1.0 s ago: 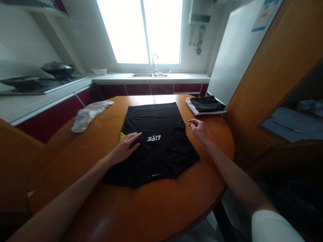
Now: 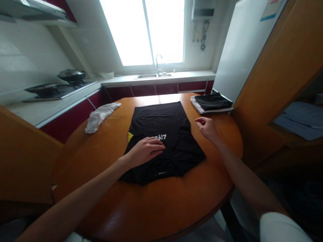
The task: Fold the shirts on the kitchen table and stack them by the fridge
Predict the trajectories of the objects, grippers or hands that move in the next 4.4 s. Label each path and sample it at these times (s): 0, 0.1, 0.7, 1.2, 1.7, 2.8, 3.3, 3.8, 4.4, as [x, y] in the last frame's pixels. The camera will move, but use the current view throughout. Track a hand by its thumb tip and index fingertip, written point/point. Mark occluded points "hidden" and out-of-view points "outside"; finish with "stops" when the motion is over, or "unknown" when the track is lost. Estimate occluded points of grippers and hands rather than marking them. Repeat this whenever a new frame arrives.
left hand: [162, 151]/[166, 150] [167, 151]/[171, 150] [173, 146]/[172, 148] [171, 150]/[171, 151] [146, 138]/[148, 138] [171, 164]/[174, 157] [173, 163]/[177, 153] stops
right hand: [197, 123]/[194, 123] [196, 128]/[194, 128] [201, 153]/[201, 157] [198, 148]/[198, 152] [180, 128]/[180, 130] [182, 129]/[179, 131] [182, 130]/[177, 129] [178, 128]/[179, 122] [186, 124]/[187, 118]

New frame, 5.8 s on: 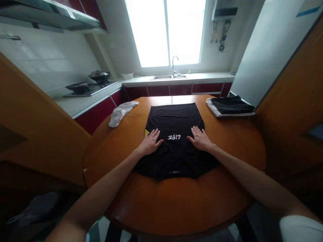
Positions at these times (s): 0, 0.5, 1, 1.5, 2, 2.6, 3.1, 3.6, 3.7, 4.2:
black T-shirt with white and yellow print: [174, 136] [175, 136] [175, 135] [175, 137] [175, 137] [174, 137] [175, 137] [175, 138] [175, 140] [177, 147]
left hand: [163, 140]/[161, 132] [164, 142]/[162, 132] [157, 136]/[153, 130] [165, 148]/[165, 136] [164, 179]/[171, 160] [142, 169]/[161, 164] [138, 170]/[146, 168] [135, 171]/[145, 170] [135, 173]/[145, 171] [132, 172]/[139, 171]
right hand: [188, 137]/[191, 129] [187, 136]/[191, 127] [192, 133]/[199, 126] [190, 136]/[189, 127] [191, 170]/[185, 155] [209, 168]/[194, 163] [218, 165]/[208, 164] [220, 166]/[210, 166] [221, 167]/[211, 168] [228, 160]/[224, 163]

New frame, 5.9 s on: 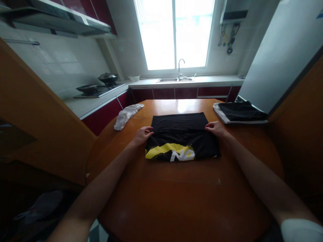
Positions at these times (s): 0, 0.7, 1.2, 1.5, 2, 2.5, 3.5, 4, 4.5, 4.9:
left hand: [154, 132]/[153, 131] [150, 157]/[148, 156] [147, 150]/[145, 155] [157, 135]/[155, 136] [162, 133]/[161, 134] [167, 138]/[168, 134] [155, 136]/[155, 131] [151, 136]/[149, 138] [153, 135]/[154, 134] [169, 147]/[171, 139]
right hand: [206, 128]/[206, 128] [217, 152]/[219, 157] [219, 146]/[220, 151] [207, 131]/[208, 133] [205, 130]/[206, 132] [200, 134]/[197, 133] [203, 136]/[207, 131] [211, 133]/[211, 129] [205, 133]/[203, 130] [169, 179]/[165, 160]

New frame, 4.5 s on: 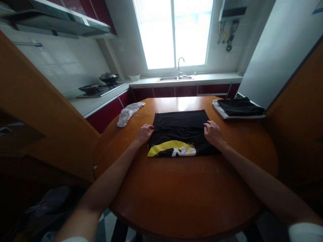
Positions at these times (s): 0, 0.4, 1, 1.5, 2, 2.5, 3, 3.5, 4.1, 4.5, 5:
left hand: [155, 130]/[155, 129] [170, 141]/[172, 134] [170, 141]/[171, 133] [172, 141]/[173, 133] [181, 151]/[182, 139] [182, 146]/[183, 136] [164, 137]/[165, 130] [162, 131]/[162, 126] [170, 144]/[170, 135] [156, 156]/[160, 144] [150, 156]/[160, 152]
right hand: [204, 128]/[202, 125] [170, 169]/[166, 152] [188, 141]/[190, 133] [201, 130]/[205, 125] [183, 146]/[184, 136] [184, 142]/[184, 134] [200, 132]/[201, 126] [212, 124]/[211, 119] [198, 139]/[198, 132] [214, 139]/[212, 132] [214, 153]/[207, 147]

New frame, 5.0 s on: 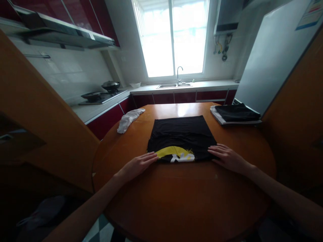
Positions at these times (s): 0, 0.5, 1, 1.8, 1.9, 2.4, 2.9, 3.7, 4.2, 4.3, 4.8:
black T-shirt with white and yellow print: [181, 139] [181, 138] [181, 148] [178, 152] [178, 151] [178, 150] [177, 149] [178, 148] [179, 148] [179, 149] [177, 148]
left hand: [149, 162]/[159, 158] [150, 160]/[157, 156] [144, 171]/[146, 175] [152, 142]/[150, 143] [152, 142]/[151, 143] [151, 139]/[150, 140] [149, 138]/[149, 136] [178, 147]/[179, 140] [177, 147]/[177, 140] [172, 145]/[172, 138] [170, 144]/[171, 136]
right hand: [213, 159]/[206, 152] [217, 154]/[208, 152] [224, 167]/[219, 168] [200, 137]/[202, 138] [200, 136]/[201, 137] [199, 133]/[199, 133] [200, 130]/[200, 130] [179, 151]/[177, 142] [185, 141]/[186, 134] [188, 139]/[189, 133] [189, 137]/[190, 130]

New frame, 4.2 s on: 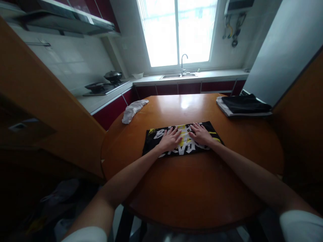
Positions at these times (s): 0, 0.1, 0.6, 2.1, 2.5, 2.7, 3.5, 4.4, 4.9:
black T-shirt with white and yellow print: [183, 139] [182, 140] [180, 139] [180, 140] [181, 139] [181, 139] [181, 139] [173, 140] [172, 140]
left hand: [181, 138]/[181, 131] [176, 136]/[176, 129] [174, 135]/[175, 127] [166, 130]/[162, 125] [182, 144]/[182, 134] [185, 148]/[185, 136] [189, 156]/[197, 148] [187, 137]/[188, 129] [184, 133]/[182, 127]
right hand: [189, 133]/[190, 126] [192, 131]/[193, 124] [193, 129]/[194, 121] [197, 128]/[198, 123] [205, 125]/[207, 122] [211, 127]/[212, 125] [207, 128]/[207, 127] [184, 134]/[188, 121] [193, 129]/[189, 129]

